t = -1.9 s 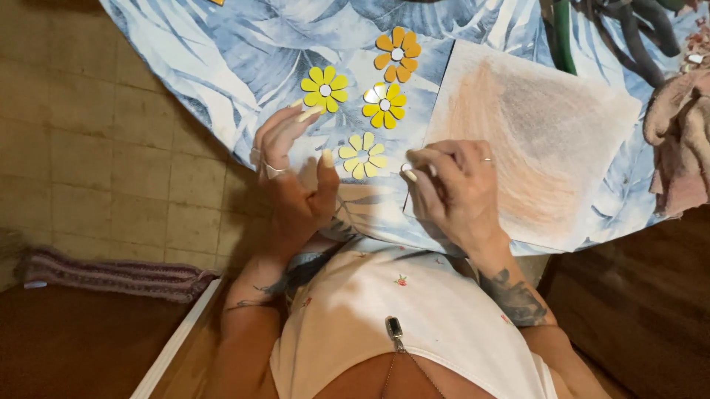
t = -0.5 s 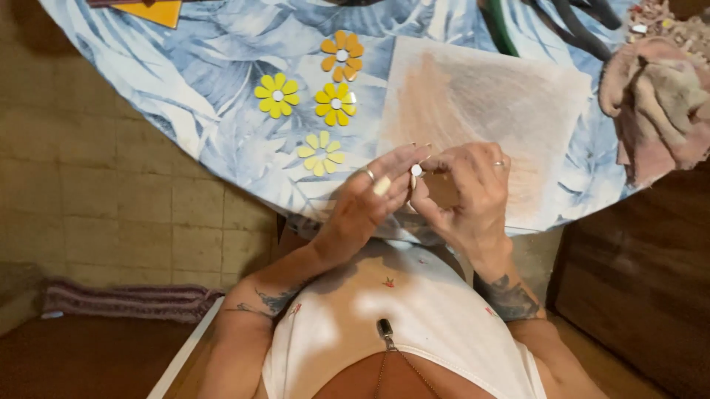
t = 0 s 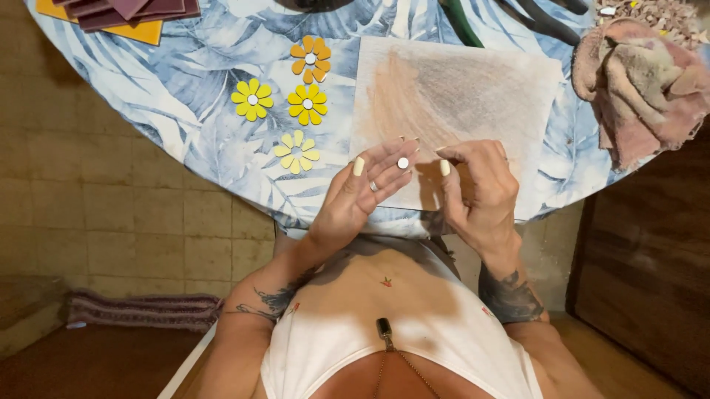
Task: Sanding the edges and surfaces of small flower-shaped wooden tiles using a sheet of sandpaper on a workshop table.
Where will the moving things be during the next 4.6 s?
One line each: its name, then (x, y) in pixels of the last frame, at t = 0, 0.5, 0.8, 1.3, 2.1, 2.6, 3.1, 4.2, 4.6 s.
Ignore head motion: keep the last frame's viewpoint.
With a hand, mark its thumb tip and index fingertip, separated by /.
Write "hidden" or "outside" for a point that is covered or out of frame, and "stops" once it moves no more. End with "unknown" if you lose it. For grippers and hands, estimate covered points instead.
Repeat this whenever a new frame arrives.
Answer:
small white round tile: (403, 163) (399, 170) (398, 168) (415, 173) hidden hidden hidden (417, 169) (404, 164)
left hand: (355, 164)/(397, 143) (344, 172)/(389, 149) (377, 196)/(382, 142) (415, 182)/(415, 174) (413, 197)/(404, 188) (411, 223)/(417, 177) (412, 230)/(417, 177) (409, 184)/(421, 157) (367, 190)/(375, 183)
right hand: (449, 162)/(440, 155) (412, 168)/(407, 156) (397, 173)/(402, 168) (420, 171)/(414, 176) (427, 174)/(428, 176) (401, 85)/(417, 94) (402, 127)/(412, 122) (425, 167)/(421, 190) (387, 174)/(387, 175)

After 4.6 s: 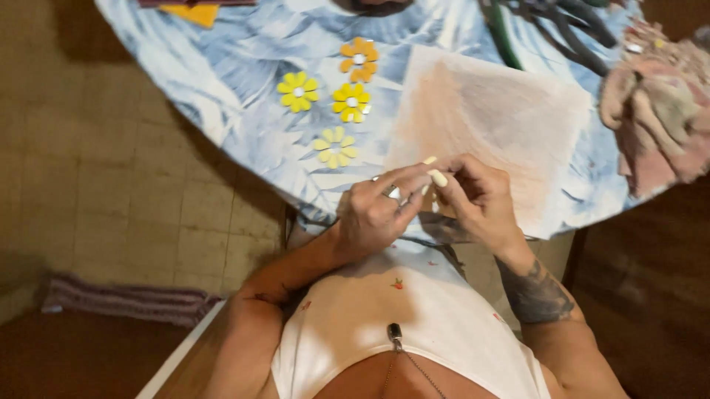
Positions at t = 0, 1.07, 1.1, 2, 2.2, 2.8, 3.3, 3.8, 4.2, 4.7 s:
small white round tile: (442, 168) (410, 155) (410, 155) (350, 159) (336, 148) stops
pale yellow petal tile: (321, 145) (321, 145) (321, 145) (321, 145) (321, 145) (321, 145) (321, 145) (321, 145) (321, 145) (394, 154)
left hand: (416, 188)/(426, 181) (266, 114)/(269, 92) (266, 115)/(270, 93) (256, 109)/(260, 90) (249, 107)/(251, 85) (256, 108)/(260, 90) (287, 151)/(288, 129) (306, 144)/(306, 127) (313, 147)/(312, 132) (423, 174)/(421, 153)
right hand: (435, 174)/(433, 175) (409, 156)/(413, 150) (409, 156)/(413, 150) (346, 157)/(348, 149) (330, 146)/(335, 138) (325, 146)/(332, 134) (362, 154)/(370, 143) (385, 164)/(390, 157) (401, 171)/(410, 166) (438, 169)/(394, 178)

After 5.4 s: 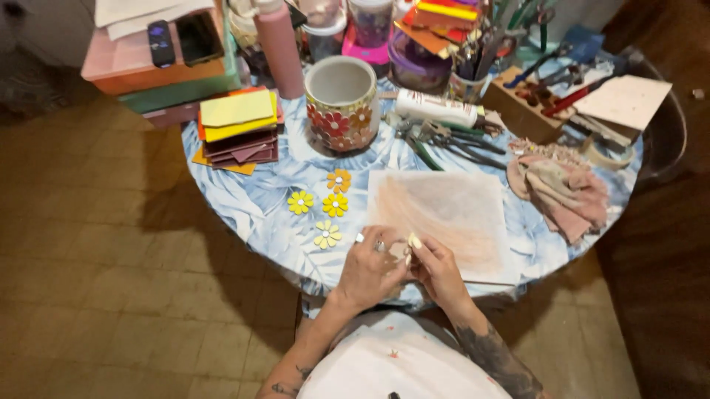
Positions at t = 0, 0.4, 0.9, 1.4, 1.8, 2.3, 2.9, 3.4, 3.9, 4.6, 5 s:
pale yellow petal tile: (410, 243) (412, 251) (420, 252) (451, 238) hidden hidden hidden hidden hidden hidden hidden
left hand: (407, 260)/(400, 255) (404, 264)/(400, 267) (408, 263)/(414, 243) (426, 301)/(427, 266) (419, 301)/(416, 262) (428, 316)/(425, 266) (425, 313)/(429, 264) (425, 315)/(430, 266) stops
right hand: (414, 241)/(407, 246) (414, 252)/(412, 266) (421, 251)/(412, 264) (451, 237)/(443, 249) (434, 235)/(438, 240) (422, 237)/(438, 241) (401, 216)/(404, 215) (390, 209)/(394, 209) (449, 245)/(458, 247) (442, 234)/(447, 241) (440, 236)/(446, 240)

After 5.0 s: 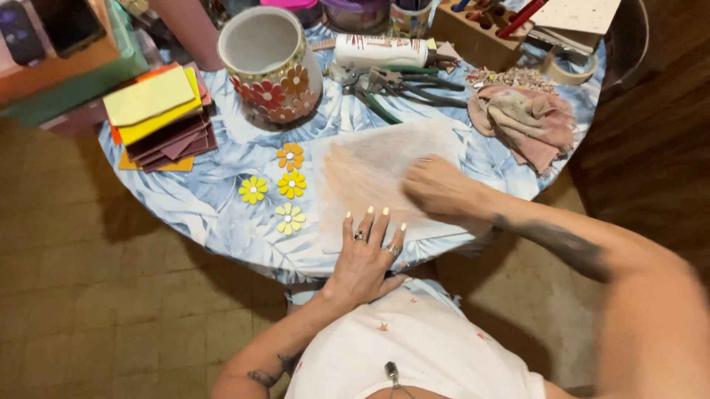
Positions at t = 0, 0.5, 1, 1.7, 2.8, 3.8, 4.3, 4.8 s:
left hand: (404, 278)/(404, 229) (401, 279)/(404, 231) (400, 277)/(401, 231) (407, 243)/(397, 209) (410, 247)/(399, 224) (406, 285)/(406, 232) (402, 284)/(404, 232) (399, 284)/(404, 233)
right hand: (405, 194)/(413, 196) (339, 166)/(345, 164) (354, 173)/(360, 174) (429, 214)/(431, 222) (416, 205)/(423, 210) (424, 214)/(431, 210) (419, 214)/(424, 211) (352, 179)/(359, 177)

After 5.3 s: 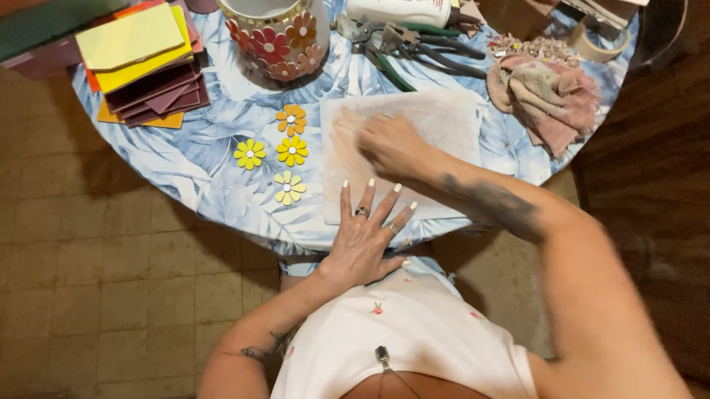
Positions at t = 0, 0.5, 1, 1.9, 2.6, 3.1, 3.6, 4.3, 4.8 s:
pale yellow petal tile: hidden hidden hidden (413, 187) hidden hidden hidden (396, 185) hidden
left hand: (404, 261)/(414, 207) (398, 257)/(412, 206) (397, 258)/(411, 205) (409, 203)/(414, 175) (403, 234)/(395, 199) (396, 251)/(392, 203) (388, 219)/(379, 191) (391, 194)/(392, 180) (396, 241)/(389, 203)
right hand: (362, 149)/(367, 148) (433, 191)/(441, 190) (436, 184)/(444, 183) (410, 175)/(411, 197) (431, 194)/(447, 194) (340, 120)/(351, 122) (444, 184)/(444, 169) (400, 178)/(407, 197) (442, 192)/(457, 194)

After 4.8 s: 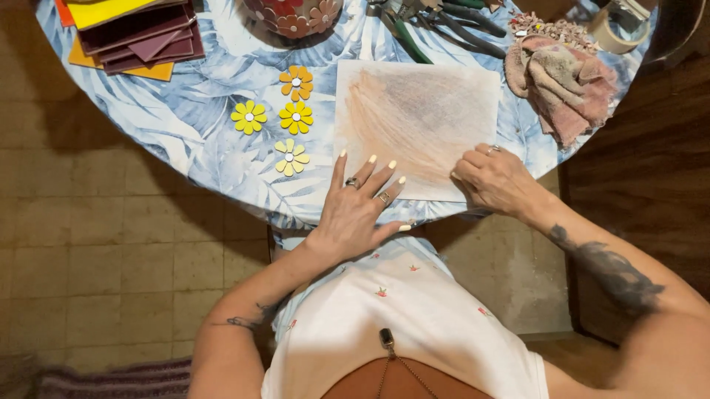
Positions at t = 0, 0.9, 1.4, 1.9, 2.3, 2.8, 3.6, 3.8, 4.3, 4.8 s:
left hand: (405, 223)/(401, 183) (396, 239)/(401, 185) (395, 236)/(401, 183) (396, 237)/(401, 184) (402, 239)/(403, 185) (413, 176)/(413, 142) (419, 203)/(411, 177) (400, 231)/(401, 186) (395, 238)/(401, 188) (405, 197)/(402, 164)
right hand: (454, 176)/(468, 179) (404, 163)/(416, 163) (437, 175)/(443, 175) (353, 87)/(367, 100) (446, 162)/(449, 161) (423, 158)/(423, 182) (439, 175)/(451, 177) (442, 182)/(454, 182) (371, 127)/(380, 127) (442, 165)/(432, 167)

